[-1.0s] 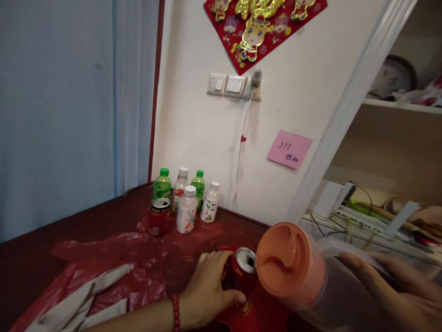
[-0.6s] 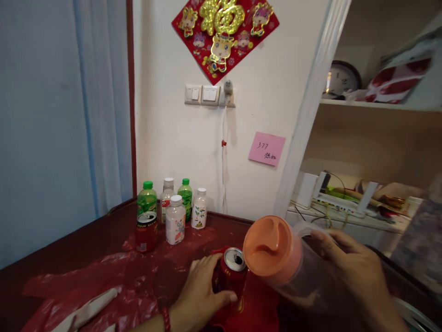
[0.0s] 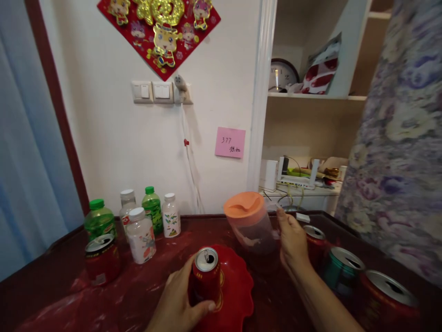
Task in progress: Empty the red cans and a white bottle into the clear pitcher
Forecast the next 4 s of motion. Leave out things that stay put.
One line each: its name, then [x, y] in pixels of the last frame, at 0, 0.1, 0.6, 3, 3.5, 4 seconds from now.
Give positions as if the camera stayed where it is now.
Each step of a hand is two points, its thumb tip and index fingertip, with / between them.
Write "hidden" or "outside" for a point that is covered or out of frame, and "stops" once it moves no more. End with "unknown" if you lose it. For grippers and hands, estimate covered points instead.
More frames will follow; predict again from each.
clear pitcher with orange lid: [252, 231] [253, 229] [247, 218] stops
red can with silver top: [207, 275] [208, 274] [207, 272] [337, 282] stops
left hand: [213, 301]/[207, 254] [213, 298]/[207, 253] [208, 286]/[202, 251] unknown
right hand: [281, 208]/[280, 222] [282, 210]/[279, 224] [281, 217]/[268, 227] [308, 299]/[284, 300] [318, 227]/[315, 226] [236, 251]/[240, 261]

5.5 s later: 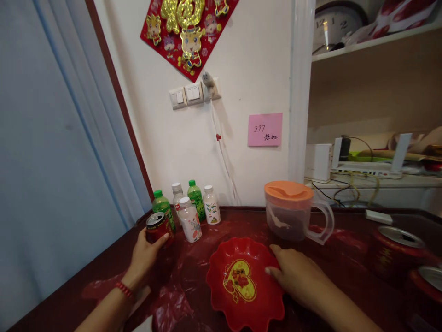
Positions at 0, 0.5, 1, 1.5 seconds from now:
red can with black rim: [159, 231] [199, 231] [230, 258] [232, 259]
red scalloped plate: [244, 281] [260, 272] stops
left hand: [169, 230]/[156, 225] [206, 240]/[195, 218] [236, 269]/[226, 237] [234, 272]/[226, 242]
right hand: [273, 268]/[269, 254] [315, 203]/[309, 203] [329, 204]/[323, 204] [328, 211]/[317, 226]

